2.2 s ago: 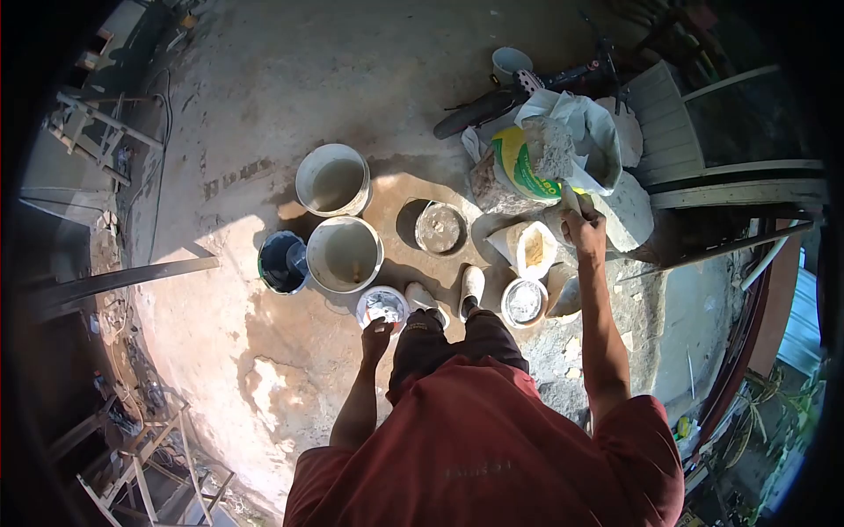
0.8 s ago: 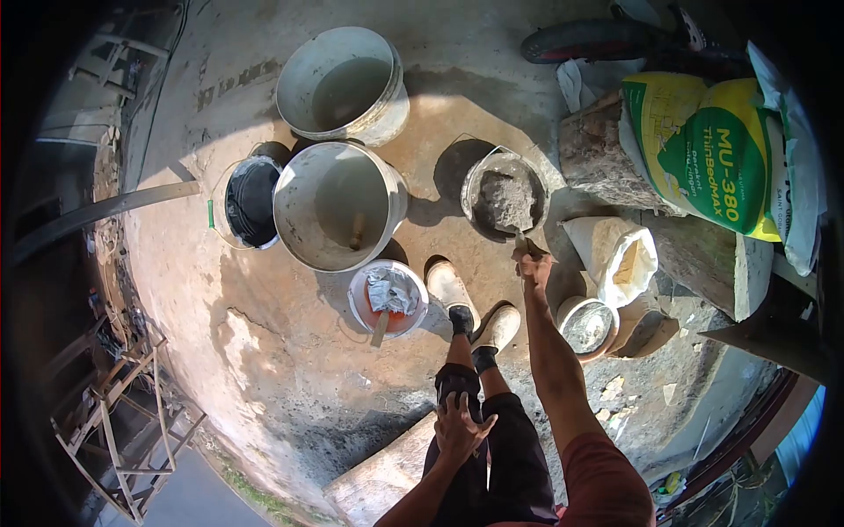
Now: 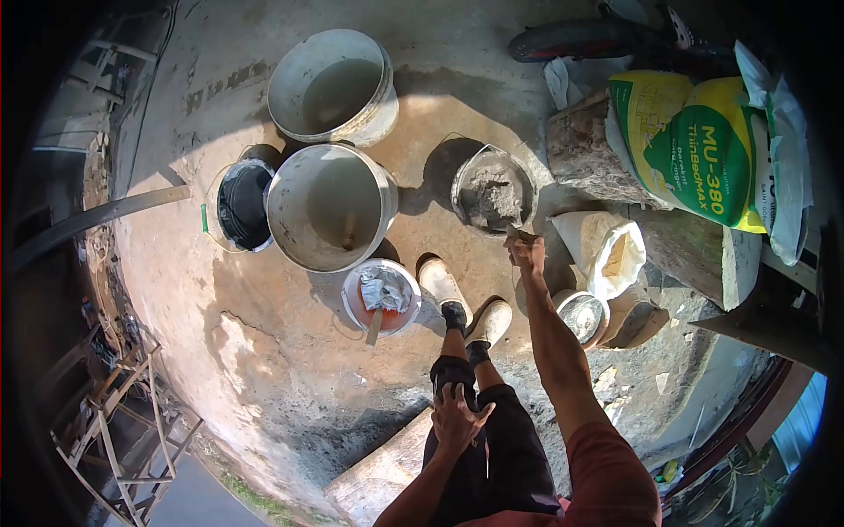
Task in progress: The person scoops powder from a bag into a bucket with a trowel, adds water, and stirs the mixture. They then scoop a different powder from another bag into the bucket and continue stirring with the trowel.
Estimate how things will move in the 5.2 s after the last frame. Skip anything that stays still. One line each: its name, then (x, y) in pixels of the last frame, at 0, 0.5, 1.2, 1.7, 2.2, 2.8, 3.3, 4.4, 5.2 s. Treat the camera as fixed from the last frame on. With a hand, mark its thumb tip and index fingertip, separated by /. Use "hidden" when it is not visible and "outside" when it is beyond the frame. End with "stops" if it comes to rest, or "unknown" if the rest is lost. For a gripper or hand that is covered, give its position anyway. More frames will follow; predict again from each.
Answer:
metal trowel with wooden handle: (502, 213) (515, 213) (507, 200) (726, 272) (810, 201) (764, 164) (753, 140) hidden (698, 169)
left hand: (491, 403)/(459, 383) (490, 397)/(456, 378) (486, 386)/(452, 362) (404, 345)/(389, 340) (397, 368)/(408, 368) (399, 431)/(403, 415) (408, 404)/(406, 376) (410, 339)/(422, 331) (456, 415)/(418, 357)
right hand: (512, 237)/(513, 232) (527, 226)/(528, 225) (525, 227)/(533, 220) (721, 317)/(750, 281) (811, 243)/(809, 224) (762, 174)/(754, 183) (752, 166)/(743, 154) (816, 275)/(811, 263) (714, 283)/(700, 239)

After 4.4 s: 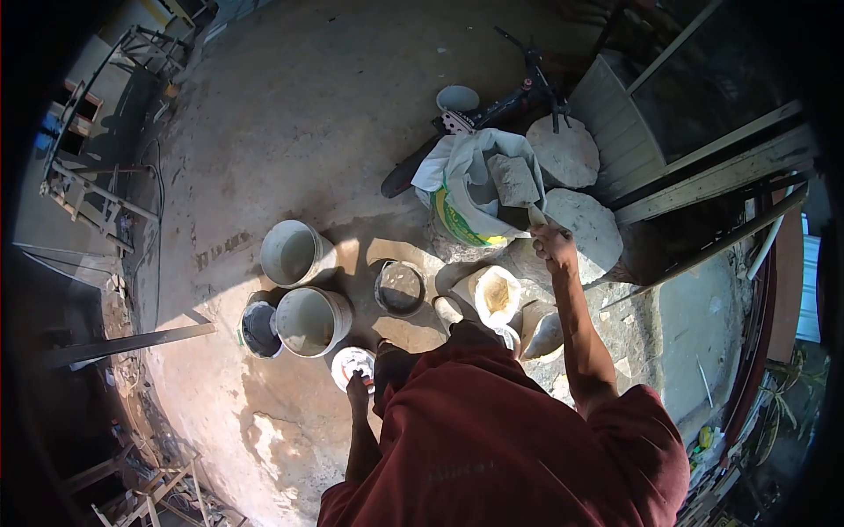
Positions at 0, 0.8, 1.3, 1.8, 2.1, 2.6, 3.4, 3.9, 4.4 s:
metal trowel with wooden handle: (521, 192) (414, 246) (403, 291) (406, 296) (405, 295) (404, 301) (405, 299) (399, 300) (397, 296)
left hand: (352, 367)/(362, 367) (394, 410)/(368, 385) (414, 404)/(391, 392) (422, 408)/(401, 398) (425, 407)/(403, 398) (426, 404)/(404, 395) (422, 399)/(400, 391) (407, 388)/(387, 383) (376, 380)/(369, 378)
right hand: (538, 225)/(533, 222) (434, 286)/(433, 271) (414, 311)/(415, 308) (414, 311)/(414, 312) (413, 308)/(412, 310) (412, 306)/(411, 307) (416, 305)/(412, 308) (411, 303)/(408, 309) (420, 313)/(420, 311)

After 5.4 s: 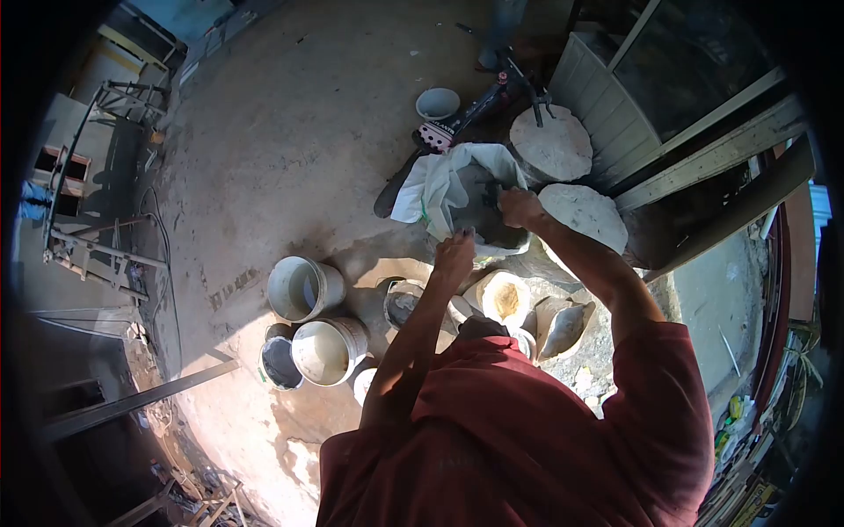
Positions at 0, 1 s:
metal trowel with wooden handle: (493, 195) (469, 214)
left hand: (467, 250)/(470, 229) (462, 252)/(458, 241)
right hand: (507, 212)/(509, 206) (476, 219)/(482, 227)

